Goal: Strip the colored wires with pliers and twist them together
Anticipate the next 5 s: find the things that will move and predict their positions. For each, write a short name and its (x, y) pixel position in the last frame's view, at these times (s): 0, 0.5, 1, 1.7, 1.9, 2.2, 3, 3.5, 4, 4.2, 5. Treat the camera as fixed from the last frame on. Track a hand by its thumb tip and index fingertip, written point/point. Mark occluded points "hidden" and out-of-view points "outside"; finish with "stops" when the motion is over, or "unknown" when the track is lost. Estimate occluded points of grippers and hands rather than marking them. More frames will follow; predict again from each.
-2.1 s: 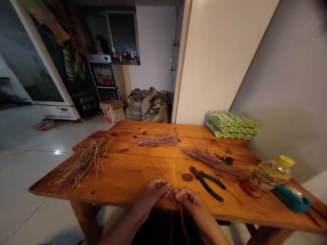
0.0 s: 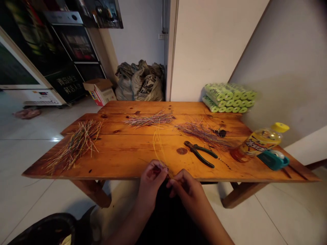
small bunch of yellow wires: (167, 171) (176, 177) (177, 179) (176, 181) (175, 181) (175, 182) (174, 183) (174, 185) (176, 190) (175, 190) (172, 193)
left hand: (167, 168)/(163, 170) (170, 170)/(168, 162) (173, 173)/(176, 174) (172, 174)/(175, 172) (172, 176)/(175, 175) (171, 176)/(173, 177) (170, 175)/(172, 177) (173, 178)/(173, 174) (178, 188)/(181, 191) (177, 189)/(180, 195) (175, 190)/(178, 191)
right hand: (171, 179)/(171, 185) (176, 176)/(177, 182) (177, 179)/(178, 185) (179, 186)/(181, 191) (180, 188)/(182, 194) (179, 190)/(181, 195) (179, 194)/(182, 198) (178, 197)/(180, 203) (181, 187)/(174, 191) (179, 190)/(174, 200) (190, 177)/(185, 175)

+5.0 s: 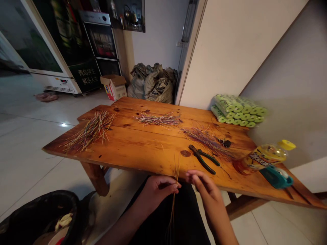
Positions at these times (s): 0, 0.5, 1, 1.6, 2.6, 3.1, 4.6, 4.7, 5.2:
small bunch of yellow wires: (175, 187) (176, 186) (165, 180) (178, 186) (172, 184) (143, 153) (87, 156) (95, 156) (116, 161)
left hand: (179, 185)/(181, 187) (179, 185)/(181, 187) (168, 172)/(169, 174) (179, 185)/(181, 184) (175, 185)/(174, 191) (144, 150)/(145, 151) (73, 170)/(78, 162) (82, 167)/(88, 160) (108, 169)/(111, 164)
right hand: (195, 175)/(189, 173) (186, 155)/(182, 156) (233, 172)/(229, 168) (185, 163)/(183, 162) (175, 189)/(172, 199) (180, 202)/(175, 213) (160, 135)/(155, 131) (160, 135)/(156, 132) (165, 141)/(159, 137)

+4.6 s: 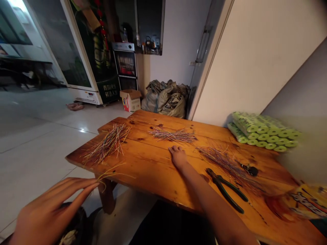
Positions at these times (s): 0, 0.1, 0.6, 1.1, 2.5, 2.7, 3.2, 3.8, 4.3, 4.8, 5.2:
green-handled pliers: (222, 185) (222, 185) (222, 185) (222, 185) (222, 185) (222, 185) (222, 185) (222, 185) (218, 179) (210, 207) (204, 200)
small bunch of yellow wires: (106, 176) (113, 177) (133, 186) (145, 191) (151, 155) (153, 158) stops
single yellow wire: hidden hidden hidden hidden hidden hidden hidden (187, 218) (186, 168) stops
left hand: (93, 193)/(98, 184) (100, 190)/(107, 182) (126, 196)/(128, 189) (139, 200)/(140, 194) (156, 157)/(157, 159) (159, 161)/(162, 157) (205, 234)/(207, 236) (192, 201)/(192, 228) (184, 167)/(182, 181) stops
right hand: (174, 153)/(168, 148) (174, 152)/(169, 149) (179, 160)/(173, 154) (174, 155)/(169, 150) (210, 206)/(213, 194) (212, 214)/(212, 198) (228, 227)/(218, 217) (223, 205)/(233, 189) (217, 181)/(223, 177) (204, 194)/(200, 201) (196, 184)/(195, 195)

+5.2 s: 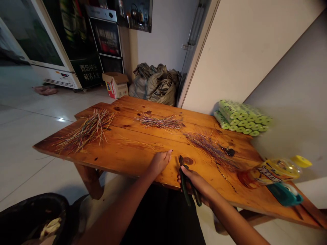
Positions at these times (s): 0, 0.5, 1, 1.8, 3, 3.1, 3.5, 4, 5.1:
green-handled pliers: (187, 178) (186, 174) (183, 174) (184, 175) (184, 175) (186, 175) (186, 176) (192, 175) (183, 199)
single yellow wire: (173, 151) (173, 151) (172, 151) (172, 151) (178, 157) (179, 157) (178, 157) hidden (173, 172)
left hand: (171, 150)/(168, 162) (171, 150)/(170, 163) (170, 150)/(168, 163) (170, 151)/(168, 162) (197, 201)/(187, 186) (198, 199)/(189, 185) (197, 198)/(187, 186) (157, 175)/(156, 166) (173, 171)/(172, 173)
right hand: (181, 165)/(179, 175) (179, 162)/(179, 171) (178, 162)/(178, 176) (181, 161)/(178, 174) (183, 162)/(180, 177) (183, 161)/(181, 176) (183, 162)/(181, 177) (191, 163)/(184, 172) (181, 184)/(175, 193)

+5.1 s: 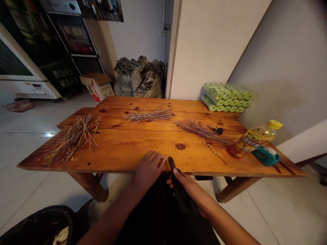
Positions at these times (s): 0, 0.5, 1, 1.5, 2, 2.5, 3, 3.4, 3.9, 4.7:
green-handled pliers: (177, 180) (175, 177) (171, 170) (174, 168) (181, 163) (188, 161) (192, 171) (207, 188) (200, 195) (183, 199)
single yellow wire: (166, 159) (166, 157) hidden hidden hidden hidden hidden hidden hidden (167, 167)
left hand: (165, 158)/(164, 161) (165, 157)/(166, 157) (185, 192)/(179, 175) (185, 188)/(180, 173) (164, 161)/(162, 154) (166, 157)/(167, 153) (171, 160)/(170, 161) (181, 171)/(183, 161) (181, 169)/(179, 155) (164, 167)/(166, 167)
right hand: (173, 168)/(169, 177) (171, 163)/(169, 174) (168, 157)/(167, 172) (172, 154)/(168, 166) (182, 150)/(173, 158) (187, 149)/(179, 157) (191, 160)/(183, 165) (208, 175)/(199, 178) (202, 181)/(192, 185) (182, 181)/(177, 195)

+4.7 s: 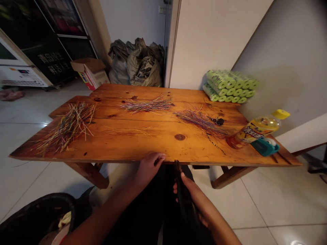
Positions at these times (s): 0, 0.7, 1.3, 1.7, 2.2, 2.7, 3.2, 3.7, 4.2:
green-handled pliers: (181, 187) (175, 171) (172, 167) (172, 162) (172, 162) (173, 167) stops
single yellow wire: (166, 157) (165, 151) hidden hidden hidden (164, 150) (163, 148) stops
left hand: (163, 158)/(165, 157) (164, 152)/(162, 153) (180, 188)/(174, 172) (183, 186)/(178, 168) (183, 186)/(177, 164) (162, 151)/(160, 143) (161, 147)/(161, 150) (159, 147)/(159, 150) (160, 148)/(158, 148)
right hand: (181, 171)/(175, 184) (171, 157)/(168, 168) (170, 154)/(168, 165) (170, 151)/(168, 163) (168, 151)/(167, 161) (170, 154)/(167, 162) (168, 155)/(166, 164) stops

